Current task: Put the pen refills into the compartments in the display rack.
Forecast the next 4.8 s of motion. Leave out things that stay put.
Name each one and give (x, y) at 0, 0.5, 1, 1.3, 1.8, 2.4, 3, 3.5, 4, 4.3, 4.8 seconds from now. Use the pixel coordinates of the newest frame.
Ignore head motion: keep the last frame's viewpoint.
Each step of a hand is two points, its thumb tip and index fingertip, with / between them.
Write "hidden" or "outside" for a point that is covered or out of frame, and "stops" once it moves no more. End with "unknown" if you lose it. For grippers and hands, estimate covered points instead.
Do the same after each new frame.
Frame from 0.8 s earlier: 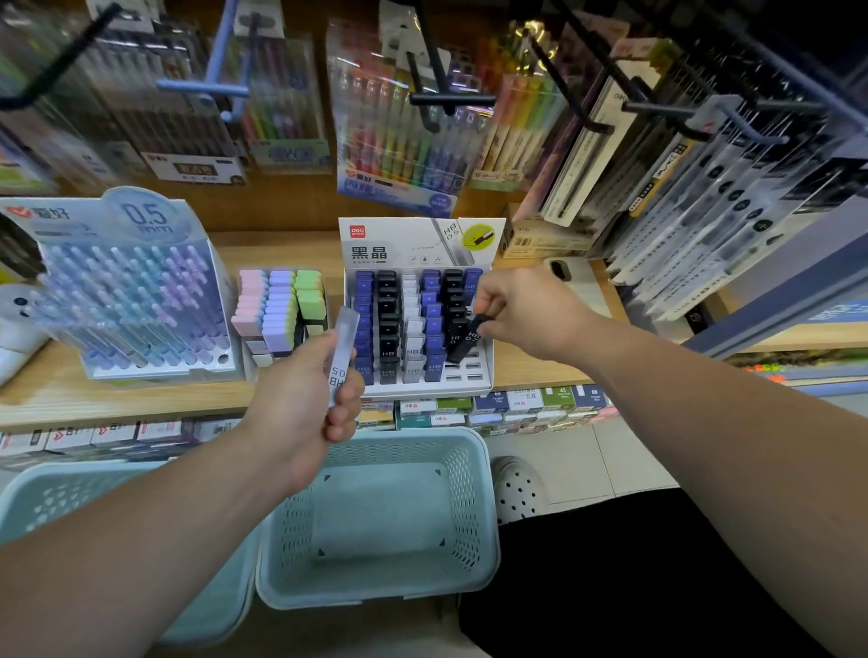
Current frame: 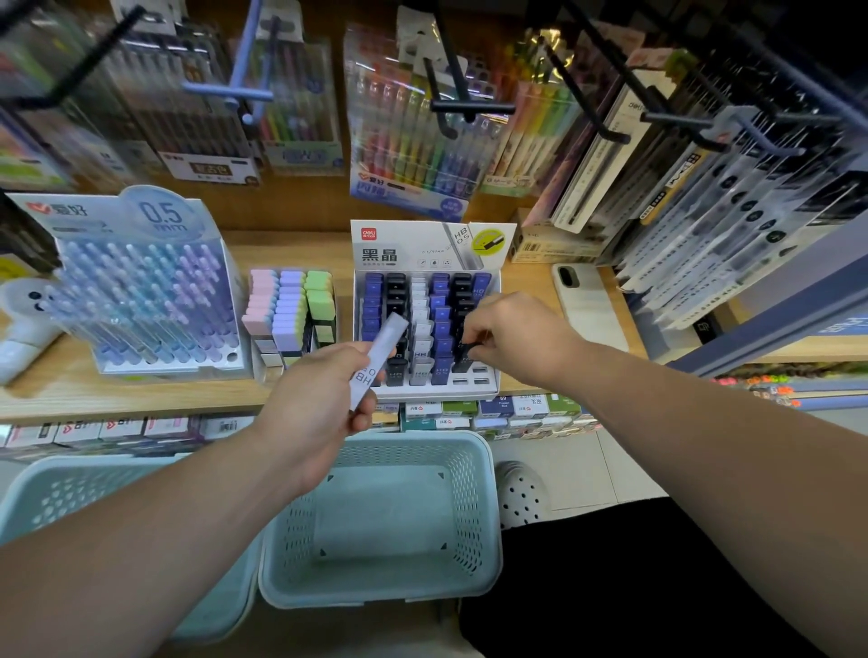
translucent white refill case: (377, 360) (392, 346) (481, 302) (507, 293) (488, 298) (481, 300) (482, 300) (479, 289) stops
white refill display rack: (426, 312) (426, 312) (426, 312) (426, 312) (426, 312) (426, 312) (426, 312) (426, 312) (425, 314) (409, 301) (402, 292)
light blue pen display box: (147, 289) (147, 289) (147, 289) (147, 289) (147, 289) (147, 289) (147, 289) (147, 289) (147, 289) (147, 286) (162, 278)
left hand: (360, 358)/(384, 351) (402, 340)/(380, 330) (392, 327)/(394, 311) (394, 353)/(387, 301) (409, 378)/(398, 305) (410, 376)/(394, 302) (405, 378)/(393, 298) (204, 413)/(194, 398) (162, 381)/(51, 364) (181, 360)/(130, 343) (197, 360)/(148, 335)
right hand: (473, 350)/(468, 346) (424, 365)/(406, 330) (480, 275)/(473, 272) (518, 268)/(515, 261) (495, 282)/(495, 280) (488, 284)/(478, 283) (485, 296)/(483, 285) (467, 382)/(505, 333) (408, 401)/(503, 339) (391, 387)/(488, 328) (387, 377)/(481, 316)

